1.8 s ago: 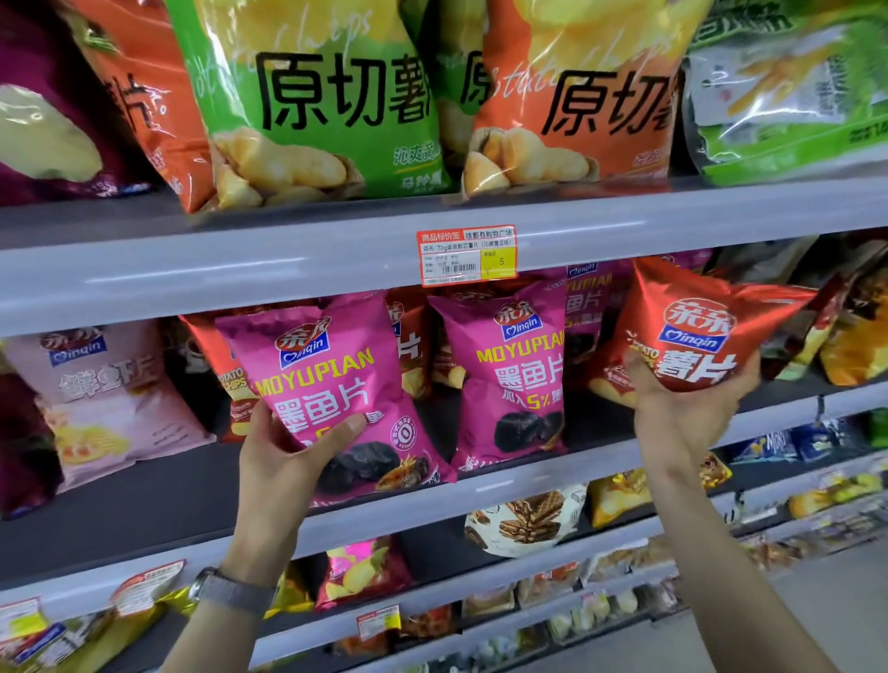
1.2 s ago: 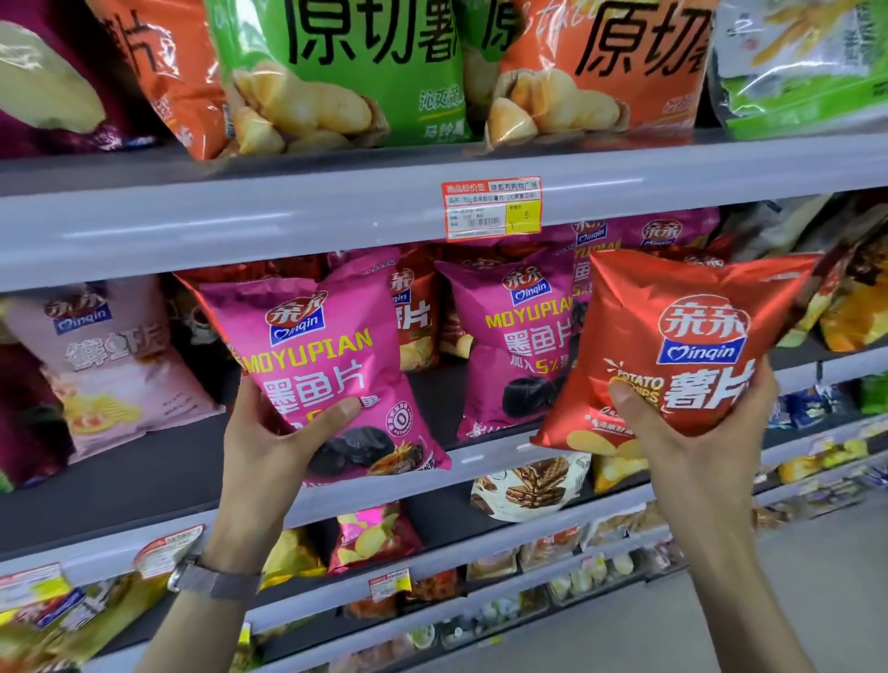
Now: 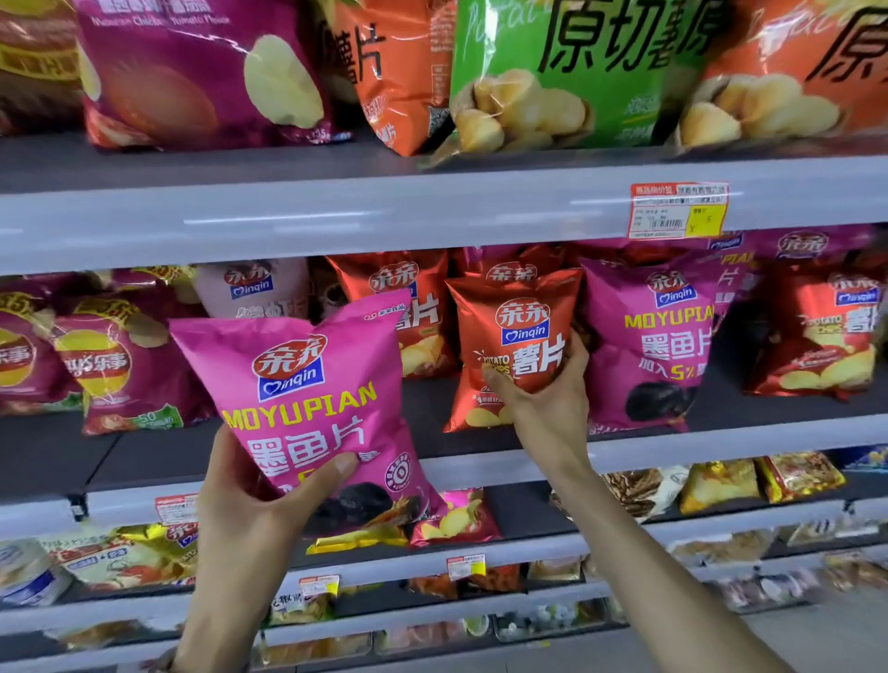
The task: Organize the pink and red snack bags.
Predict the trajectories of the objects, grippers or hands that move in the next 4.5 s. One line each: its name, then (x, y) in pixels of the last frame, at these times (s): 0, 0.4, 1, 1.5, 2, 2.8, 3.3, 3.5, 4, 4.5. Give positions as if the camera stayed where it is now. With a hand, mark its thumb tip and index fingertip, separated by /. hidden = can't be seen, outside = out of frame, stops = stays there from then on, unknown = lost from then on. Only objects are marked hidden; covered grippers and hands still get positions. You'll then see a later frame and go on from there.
pink Moyupian snack bag: (308, 416) (460, 417) (881, 366) (818, 313) (792, 328) (843, 315) (755, 318) (757, 325) stops
pink Moyupian snack bag: (655, 340) (655, 340) (655, 340) (655, 340) (660, 338) (666, 332) (649, 363) (648, 381) (673, 381) (691, 366)
red Qinqin potato chip bag: (821, 333) (821, 333) (821, 333) (821, 333) (821, 333) (821, 333) (821, 333) (821, 333) (858, 311) outside
left hand: (352, 475)/(301, 422) (505, 485)/(439, 420) outside/(831, 354) (826, 341)/(784, 298) (735, 360)/(624, 330) (717, 349)/(624, 311) (721, 379)/(601, 352) (706, 402)/(605, 365) (717, 401)/(634, 357) (748, 386)/(641, 342)
right hand: (485, 372)/(561, 329) (555, 388)/(578, 355) (883, 447)/outside (809, 372)/(818, 317) (779, 381)/(821, 325) (824, 375)/(869, 324) (769, 371)/(783, 321) (840, 350)/(876, 318) (846, 325)/outside outside

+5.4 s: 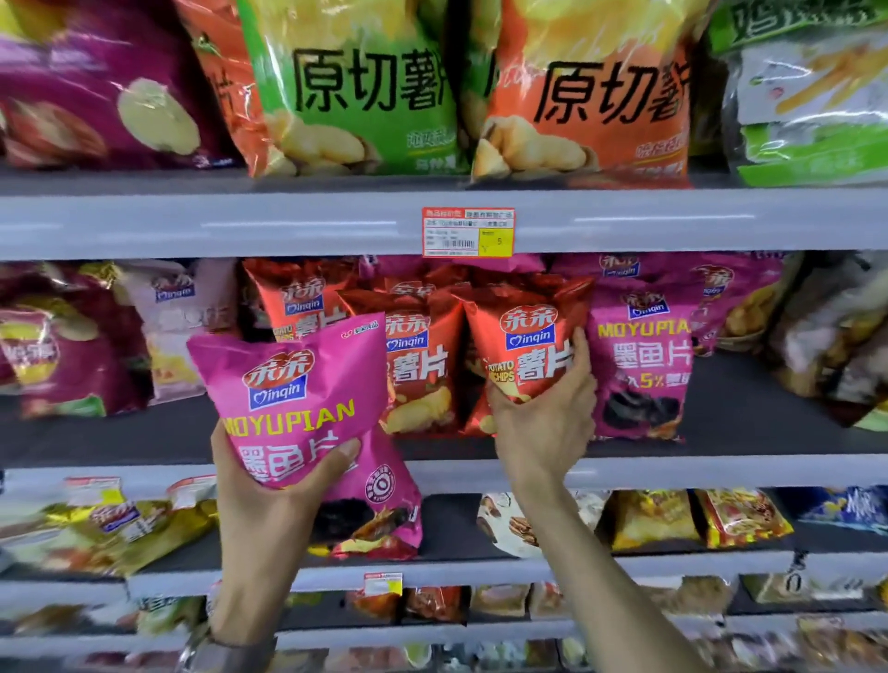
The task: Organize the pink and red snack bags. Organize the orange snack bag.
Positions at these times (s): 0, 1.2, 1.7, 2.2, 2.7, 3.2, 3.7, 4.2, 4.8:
pink Moyupian snack bag: (305, 430) (693, 372) (786, 342) (741, 342) (745, 357) stops
red Qinqin potato chip bag: (527, 354) (513, 375) stops
left hand: (352, 451)/(270, 399) (742, 415)/(669, 315) (831, 366)/(778, 301) (784, 390)/(723, 345) (807, 429)/(779, 390) outside outside outside outside
right hand: (490, 383)/(581, 336) (720, 441)/(721, 378) (817, 381)/(823, 333) (779, 384)/(778, 348) (816, 417)/(830, 386) outside outside outside outside

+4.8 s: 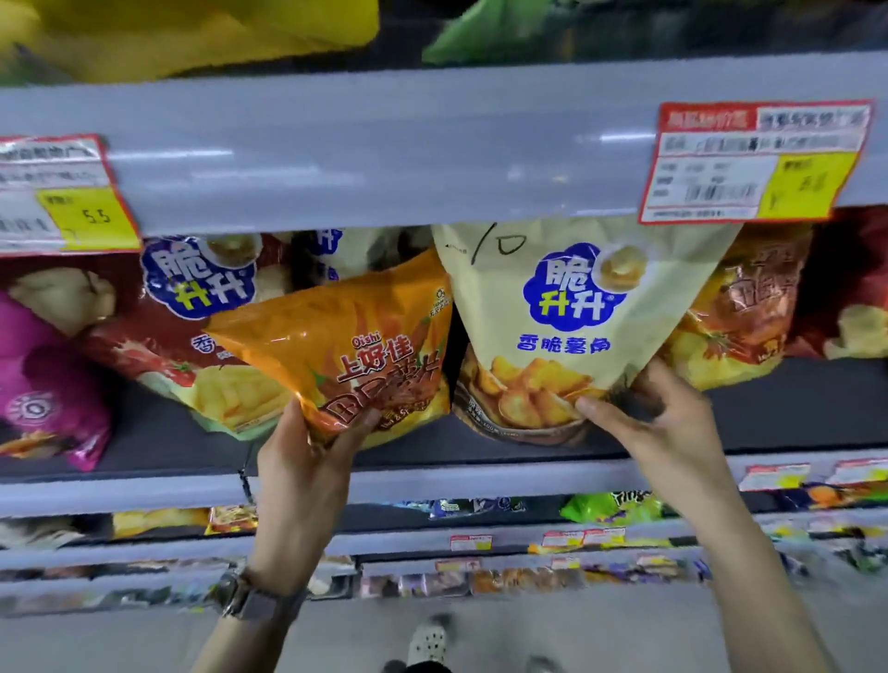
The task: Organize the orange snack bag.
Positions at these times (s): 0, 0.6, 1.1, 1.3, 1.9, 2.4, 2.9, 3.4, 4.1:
orange Oishi hot and spicy chip bag: (354, 354) (281, 438) (157, 562) (172, 577) (427, 494) (626, 347) (630, 364) stops
cream potato wedge snack bag: (562, 319) (554, 316) (380, 343) (349, 336) (340, 345) stops
left hand: (370, 417)/(346, 391) (337, 489)/(283, 474) (219, 618)/(175, 589) (228, 651)/(195, 614) (423, 559)/(398, 519) (602, 403)/(565, 363) (597, 412)/(558, 371) (554, 478)/(526, 422) (754, 578)/(709, 497)
right hand: (580, 402)/(601, 351) (568, 399)/(577, 367) (426, 416)/(446, 395) (399, 413)/(421, 392) (527, 502)/(508, 477) (668, 420)/(664, 359) (665, 424)/(655, 380) (660, 445)/(664, 388) (852, 568)/(831, 527)

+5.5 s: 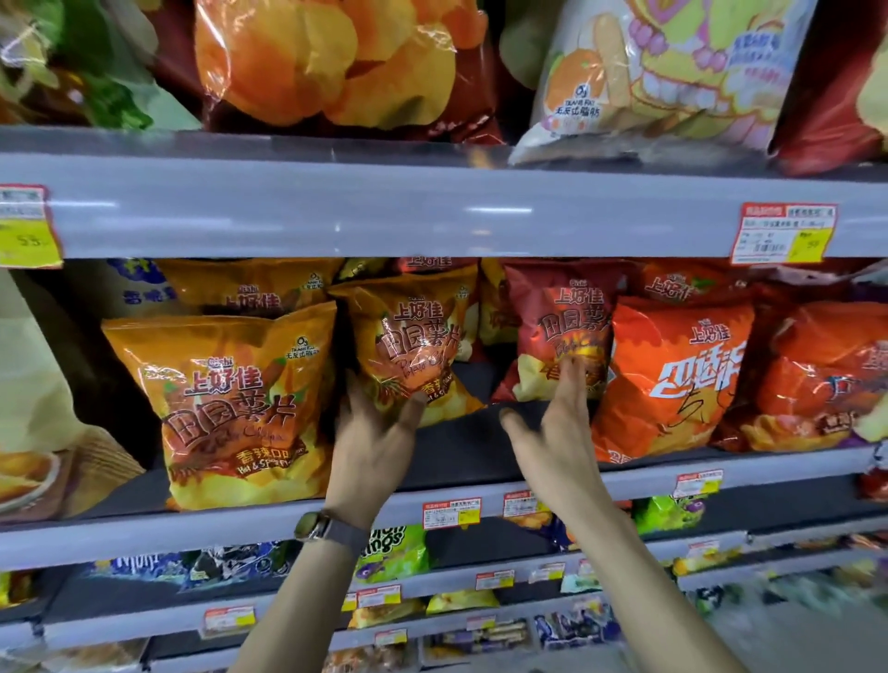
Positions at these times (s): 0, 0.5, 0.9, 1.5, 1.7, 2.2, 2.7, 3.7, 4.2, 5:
orange Oishi hot and spicy chip bag: (412, 344) (420, 356) (433, 370) (383, 417) (360, 419) (341, 436) (402, 425) (551, 339) (563, 331) (553, 328)
dark red Oishi chip bag: (558, 330) (560, 323) (560, 323) (548, 322) (534, 326) (448, 328) (417, 335) stops
left hand: (424, 393)/(357, 358) (456, 396)/(381, 364) (456, 416)/(375, 371) (411, 487)/(321, 415) (394, 493)/(303, 424) (372, 516)/(282, 441) (421, 495)/(344, 418) (547, 371)/(504, 337) (527, 378)/(507, 322) (522, 392)/(517, 338)
right hand: (503, 411)/(566, 353) (511, 386)/(569, 348) (523, 382)/(582, 348) (510, 365)/(581, 338) (497, 379)/(570, 342) (430, 393)/(483, 341) (504, 397)/(500, 380) (532, 436)/(558, 407) (535, 409)/(552, 381) (534, 409)/(549, 376)

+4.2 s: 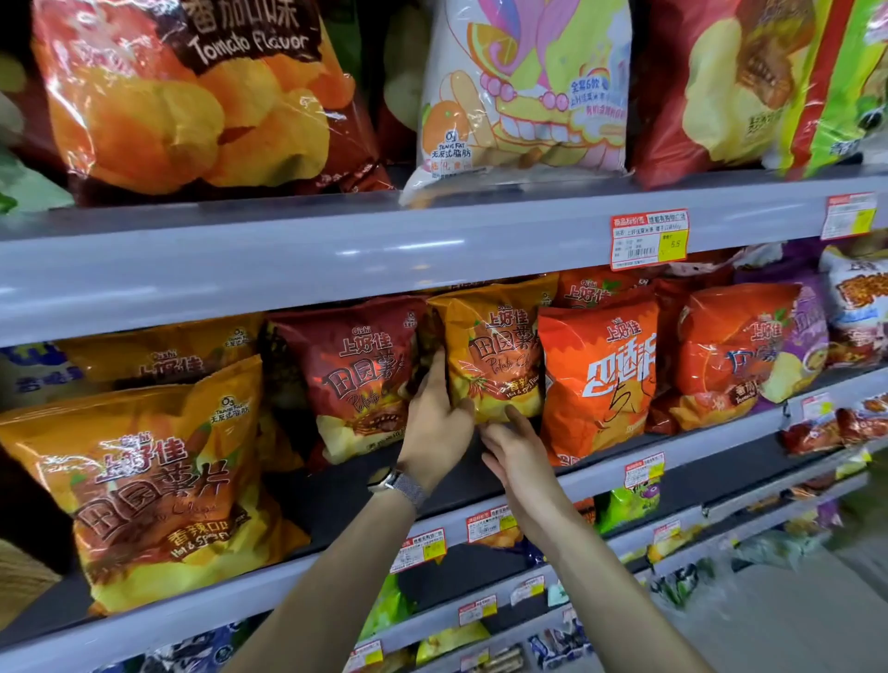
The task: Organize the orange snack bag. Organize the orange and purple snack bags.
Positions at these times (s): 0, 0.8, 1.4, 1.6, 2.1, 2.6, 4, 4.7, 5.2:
bright orange Oishi bag marked 5: (599, 377) (599, 377) (599, 377) (599, 377) (599, 377) (599, 366) (589, 445) (761, 351) (709, 351)
red-orange Oishi tomato chip bag: (728, 354) (728, 354) (728, 354) (728, 354) (728, 354) (732, 347) (640, 362) (622, 373) (622, 373)
left hand: (470, 398)/(444, 347) (467, 412)/(455, 360) (489, 520)/(483, 483) (540, 559)/(525, 514) (658, 511)/(628, 469) (666, 412)/(552, 376) (647, 504)/(570, 463) (812, 395)/(732, 354) (761, 393)/(697, 364)
right hand: (480, 427)/(495, 397) (479, 427)/(492, 392) (570, 529)/(559, 497) (622, 547)/(609, 518) (756, 477)/(744, 446) (760, 398)/(756, 358) (658, 417)/(665, 375) (810, 407)/(790, 364) (751, 402)/(741, 360)

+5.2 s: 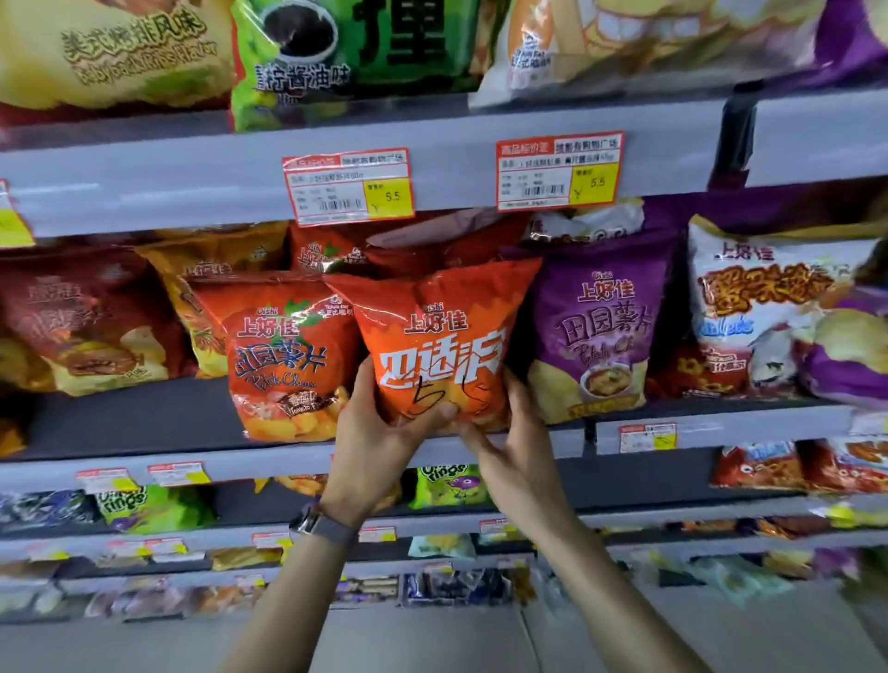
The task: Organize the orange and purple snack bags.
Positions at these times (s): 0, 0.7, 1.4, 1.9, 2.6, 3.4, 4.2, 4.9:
purple Oishi chip bag: (594, 329) (594, 329) (594, 329) (594, 329) (599, 320) (645, 316) (528, 418) (593, 421)
white Oishi crab snack bag: (763, 308) (763, 308) (763, 308) (763, 308) (763, 308) (805, 291) (613, 305) (590, 289)
left hand: (453, 410)/(407, 360) (416, 422)/(375, 372) (454, 541)/(444, 484) (596, 472)/(560, 414) (641, 340)/(567, 324) (682, 371)/(590, 295) (565, 495)/(501, 426) (600, 495)/(542, 425)
right hand: (458, 417)/(491, 364) (458, 420)/(493, 370) (529, 528)/(540, 490) (712, 488)/(722, 455) (843, 285)/(855, 238) (865, 248)/(886, 242) (649, 269)/(652, 267) (699, 352)/(683, 343)

